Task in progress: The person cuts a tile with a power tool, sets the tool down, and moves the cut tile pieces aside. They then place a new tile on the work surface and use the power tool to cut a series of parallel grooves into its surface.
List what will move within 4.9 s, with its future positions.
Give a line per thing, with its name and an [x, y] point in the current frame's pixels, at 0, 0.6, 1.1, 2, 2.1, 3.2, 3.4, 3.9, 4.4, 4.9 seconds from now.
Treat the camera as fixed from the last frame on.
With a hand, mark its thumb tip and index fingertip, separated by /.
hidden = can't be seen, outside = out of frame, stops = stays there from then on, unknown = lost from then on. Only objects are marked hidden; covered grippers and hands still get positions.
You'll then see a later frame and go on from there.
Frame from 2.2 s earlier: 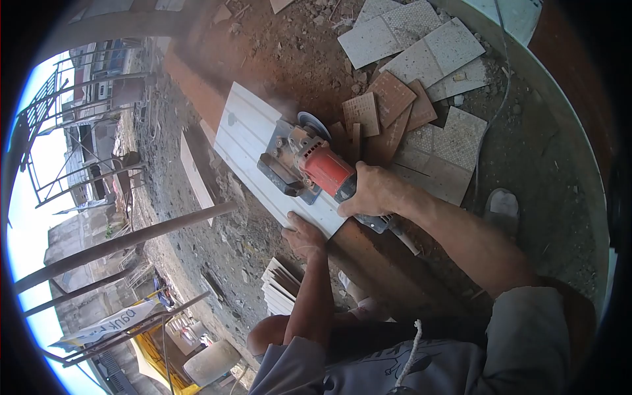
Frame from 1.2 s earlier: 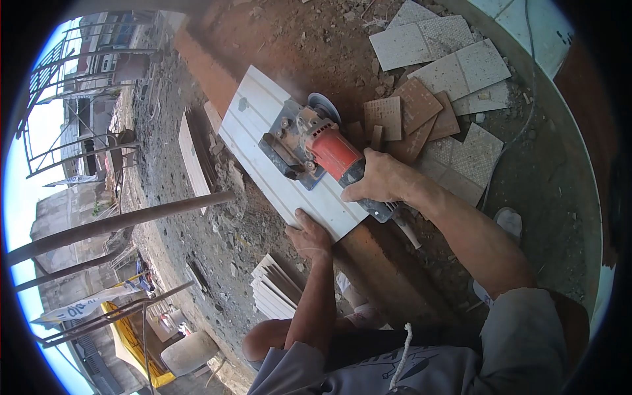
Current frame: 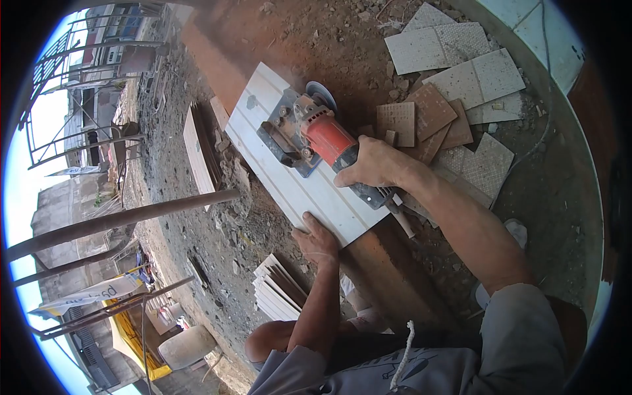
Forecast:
red angle grinder with guide plate: [320, 133] [306, 119] [292, 107] [275, 94] [275, 92] [259, 82] [257, 79] [252, 76] [252, 77] [263, 86]
right hand: [341, 186]/[363, 158] [325, 169]/[347, 147] [313, 149]/[328, 143] [289, 125]/[305, 124] [288, 124]/[303, 123] [267, 107]/[282, 107] [265, 105]/[281, 104] [258, 100]/[271, 97] [261, 100]/[274, 100] [275, 119]/[289, 117]

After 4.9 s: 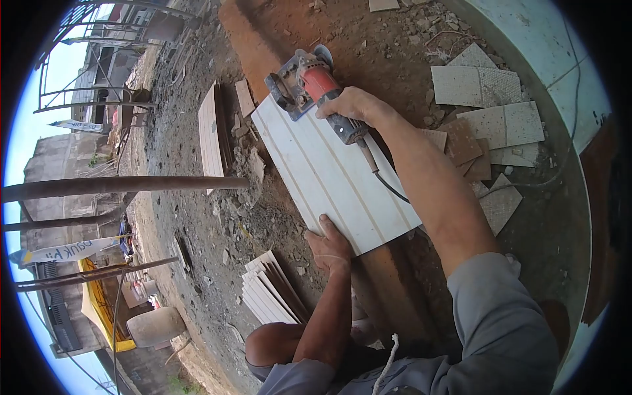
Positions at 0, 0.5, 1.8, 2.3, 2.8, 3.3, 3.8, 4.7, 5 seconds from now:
red angle grinder with guide plate: [314, 82] [327, 98] [377, 164] [396, 194] [418, 227] [426, 248] [480, 282] [535, 254] [535, 264]
white striped tile with brown back: [330, 166] [328, 163] [328, 160] [329, 161] [324, 162] [320, 166] [324, 168] [324, 156] [296, 178]
left hand: [325, 216]/[313, 231] [324, 216]/[317, 234] [326, 219]/[319, 236] [323, 220]/[316, 236] [322, 221]/[317, 236] [321, 221]/[316, 235] [325, 211]/[303, 217] [378, 159]/[334, 138] [319, 176]/[293, 158]
right hand: [319, 117]/[331, 119] [335, 137]/[349, 139] [390, 223]/[399, 201] [410, 256]/[423, 230] [424, 290]/[433, 265] [430, 310]/[439, 285] [458, 352]/[470, 326] [495, 342]/[507, 305] [490, 346]/[498, 318]

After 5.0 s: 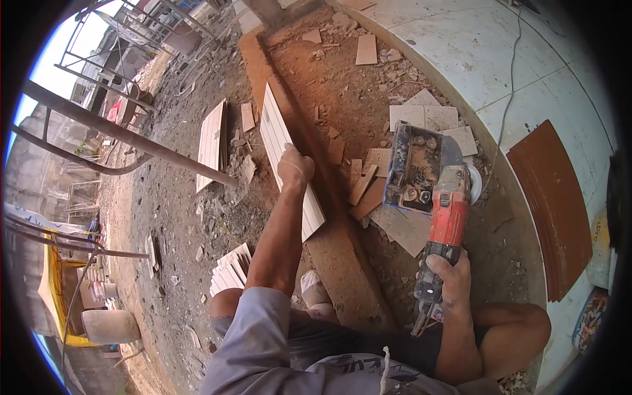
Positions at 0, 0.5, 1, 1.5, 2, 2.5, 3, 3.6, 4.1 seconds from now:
red angle grinder with guide plate: [447, 192] [424, 188] [418, 185] [403, 187] [374, 202] [382, 206] [372, 214] [373, 219] [388, 227]
white striped tile with brown back: [286, 160] [267, 178] [268, 186] [256, 199] [215, 238] [198, 299] [211, 328] [233, 312] [232, 303]
left hand: [302, 159]/[287, 148] [267, 179]/[263, 166] [253, 160]/[248, 165] [241, 177]/[240, 184] [209, 231]/[205, 234] [186, 309]/[183, 312] [199, 330]/[197, 334] [235, 312]/[230, 310] [239, 286]/[228, 286]
right hand: [431, 260]/[435, 248] [415, 258]/[420, 246] [412, 250]/[414, 245] [401, 245]/[404, 237] [382, 258]/[384, 247] [395, 258]/[394, 253] [387, 265]/[387, 257] [387, 280]/[391, 265] [382, 295]/[391, 279]

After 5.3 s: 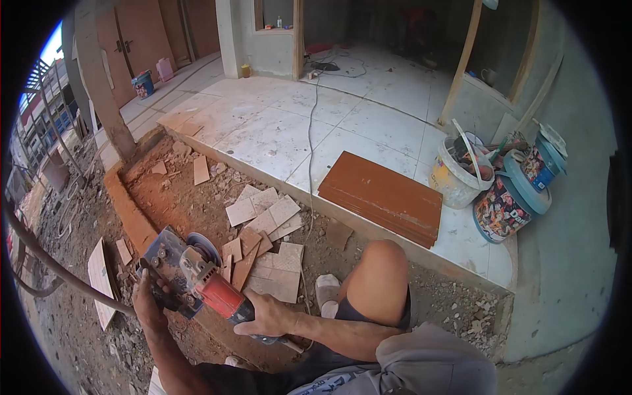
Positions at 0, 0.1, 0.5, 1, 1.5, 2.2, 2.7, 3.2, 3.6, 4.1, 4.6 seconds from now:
red angle grinder with guide plate: [200, 278] [197, 280] [196, 284] [159, 280] [132, 295] [133, 293] [137, 289] [142, 285] [148, 274] [146, 273] [144, 280]
left hand: [144, 269]/[154, 274] [137, 269]/[149, 273] [117, 271]/[134, 276] [89, 288]/[109, 297] [83, 302]/[101, 309] [89, 297]/[110, 304] [88, 297]/[104, 303] [91, 295]/[105, 298] [110, 288]/[97, 279] [110, 287]/[98, 280] [97, 296]/[97, 287]
right hand: [237, 328]/[244, 299] [237, 332]/[240, 302] [232, 330]/[231, 301] [254, 321]/[258, 294] [328, 247]/[324, 190] [375, 236]/[380, 230] [392, 221]/[400, 205] [407, 288]/[410, 280] [393, 281]/[400, 277] [391, 283]/[397, 280] [429, 264]/[436, 265]

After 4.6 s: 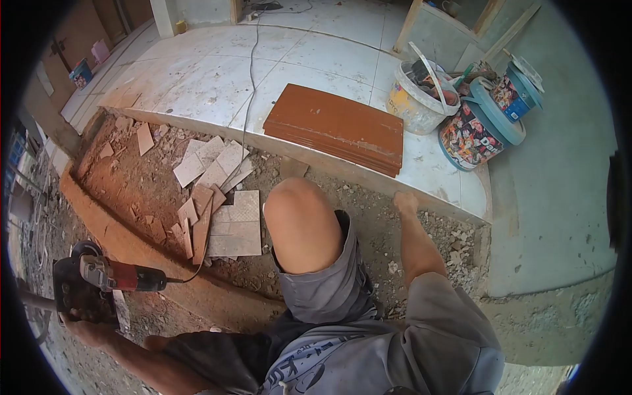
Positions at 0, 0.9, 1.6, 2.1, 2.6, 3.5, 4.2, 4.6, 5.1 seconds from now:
red angle grinder with guide plate: [100, 276] [100, 269] [104, 262] [104, 266] [102, 266] [103, 274] [94, 282] [84, 307] [85, 328]
white striped tile with brown back: [336, 122] [336, 122] [336, 122] [335, 121] [327, 122] [325, 121] [321, 117] [328, 129] [213, 110]
left hand: [65, 312]/[64, 302] [60, 303]/[71, 306] [60, 293]/[71, 290] [62, 299]/[63, 290] [63, 299]/[66, 290] [78, 301]/[68, 307] [64, 320]/[70, 312] [64, 349]/[74, 345] unknown
right hand: [398, 194]/[406, 195] [396, 158]/[402, 165] [396, 161]/[399, 164] [391, 156]/[403, 159] [366, 165]/[384, 165] [334, 155]/[339, 141] [362, 145]/[373, 144] [353, 110]/[352, 105] [201, 94]/[213, 87]

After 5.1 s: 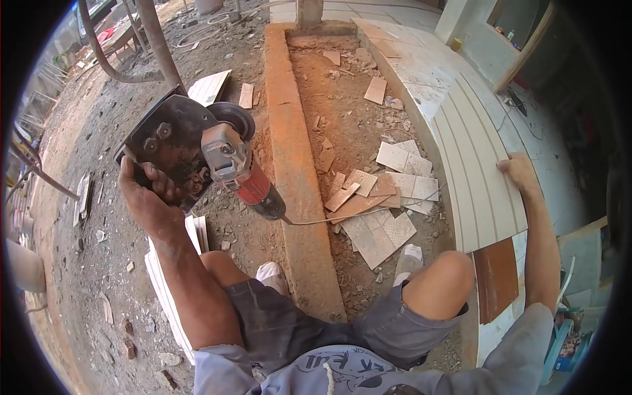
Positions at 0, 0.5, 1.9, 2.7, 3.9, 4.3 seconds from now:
red angle grinder with guide plate: [223, 160] [202, 173] [262, 175] [308, 166] [347, 192] [379, 169]
white striped tile with brown back: [478, 168] [325, 123] [306, 157] [313, 156] stops
left hand: [122, 162]/[147, 176] [107, 180]/[129, 192] [139, 153]/[169, 179] [191, 123]/[218, 150] [284, 130]/[302, 149] [258, 154]/[250, 162]
right hand: [500, 165]/[504, 167] [348, 107]/[349, 111] [350, 240]/[345, 221] [360, 231]/[358, 207] [339, 258]/[347, 243] [365, 224]/[371, 216]

